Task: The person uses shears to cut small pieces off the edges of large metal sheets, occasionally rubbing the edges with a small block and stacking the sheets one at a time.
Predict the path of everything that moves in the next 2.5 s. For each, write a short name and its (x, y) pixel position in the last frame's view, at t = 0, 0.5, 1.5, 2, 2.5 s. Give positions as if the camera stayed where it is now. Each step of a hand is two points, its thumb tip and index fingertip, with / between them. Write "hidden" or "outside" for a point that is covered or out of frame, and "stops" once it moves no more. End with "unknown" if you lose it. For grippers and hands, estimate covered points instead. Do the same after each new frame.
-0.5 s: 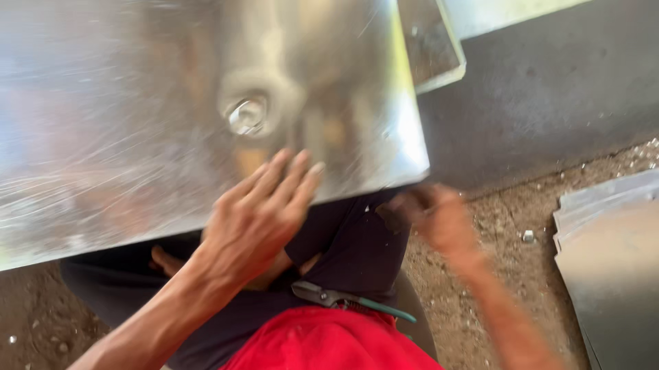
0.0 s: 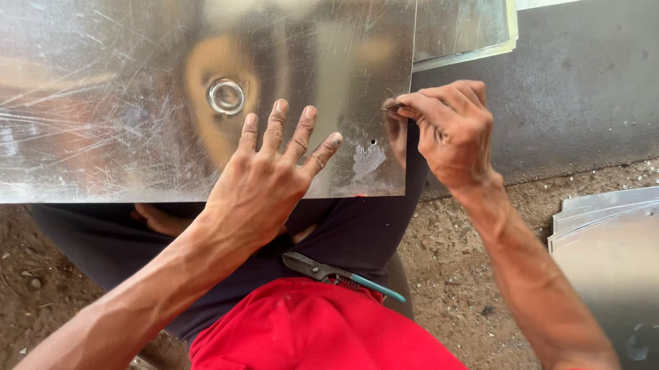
large scratched shiny metal sheet: (206, 95) (198, 96) (215, 112) (222, 113) (226, 115)
small dark rubbing block: (397, 107) (400, 203) (440, 186) (409, 195) (407, 194)
left hand: (289, 179)/(338, 133) (293, 176)/(338, 132) (312, 186)/(356, 138) (313, 184)/(356, 139) (344, 217)/(354, 181)
right hand: (397, 117)/(400, 109) (412, 190)/(395, 186) (440, 192)/(443, 187) (386, 192)/(395, 180) (402, 220)/(415, 198)

